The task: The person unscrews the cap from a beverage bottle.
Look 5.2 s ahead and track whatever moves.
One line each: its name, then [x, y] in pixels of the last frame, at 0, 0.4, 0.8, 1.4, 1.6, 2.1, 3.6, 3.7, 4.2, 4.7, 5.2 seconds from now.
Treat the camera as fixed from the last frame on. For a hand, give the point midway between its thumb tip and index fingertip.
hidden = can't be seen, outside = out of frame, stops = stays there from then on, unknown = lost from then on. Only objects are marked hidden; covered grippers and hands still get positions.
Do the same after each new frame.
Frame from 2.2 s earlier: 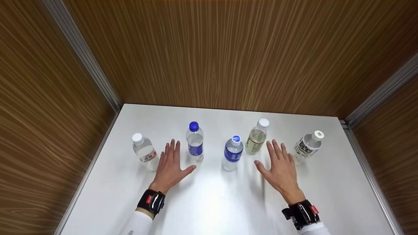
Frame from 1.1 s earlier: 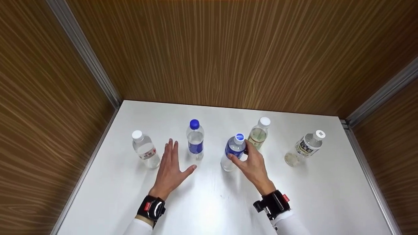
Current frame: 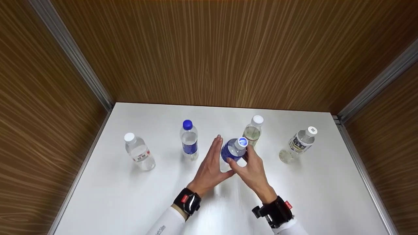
clear bottle with wide blue label: [233, 153] [230, 155] [228, 156] [223, 159] [222, 160] [219, 163] stops
white bottle cap with blue logo: [242, 142] [239, 145] [238, 146] [238, 146] [238, 149] [239, 154] [240, 154] stops
left hand: [233, 154] [234, 152] [234, 152] [228, 154] [227, 156] [227, 159] stops

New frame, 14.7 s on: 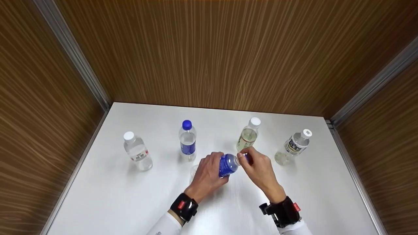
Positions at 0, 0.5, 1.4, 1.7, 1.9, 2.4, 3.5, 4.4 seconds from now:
clear bottle with wide blue label: [219, 167] [219, 167] [217, 165] [217, 165] [217, 166] [216, 166] [214, 163] [221, 156]
white bottle cap with blue logo: [244, 158] [244, 157] [254, 162] [254, 165] [253, 168] [250, 175] stops
left hand: [229, 164] [228, 163] [224, 162] [224, 161] [223, 161] [223, 162] [222, 158] [228, 151]
right hand: [244, 153] [246, 150] [254, 159] [254, 162] [254, 165] [252, 173] stops

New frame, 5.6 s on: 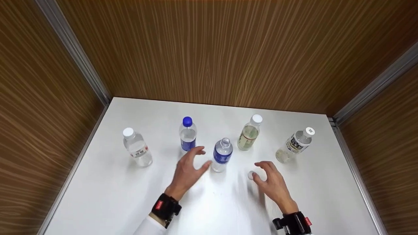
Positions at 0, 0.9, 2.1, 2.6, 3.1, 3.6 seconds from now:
clear bottle with blue cap: [188, 138] [188, 138] [189, 139] [196, 152] [213, 171] [214, 174]
left hand: [211, 153] [190, 132] [196, 135] [205, 147] [221, 165] [226, 170]
right hand: [258, 167] [260, 168] [259, 167] [258, 164] [255, 158] [253, 156]

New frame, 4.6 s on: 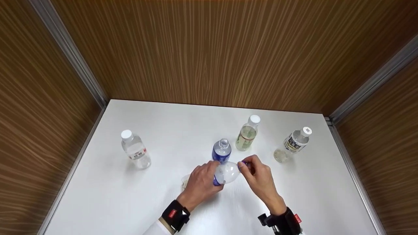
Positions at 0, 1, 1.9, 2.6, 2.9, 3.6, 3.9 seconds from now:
clear bottle with blue cap: [213, 176] [217, 181] [220, 182] [219, 183] [218, 183] [216, 179] [217, 179]
left hand: [225, 172] [232, 180] [233, 179] [233, 181] [233, 183] [228, 175] [228, 176]

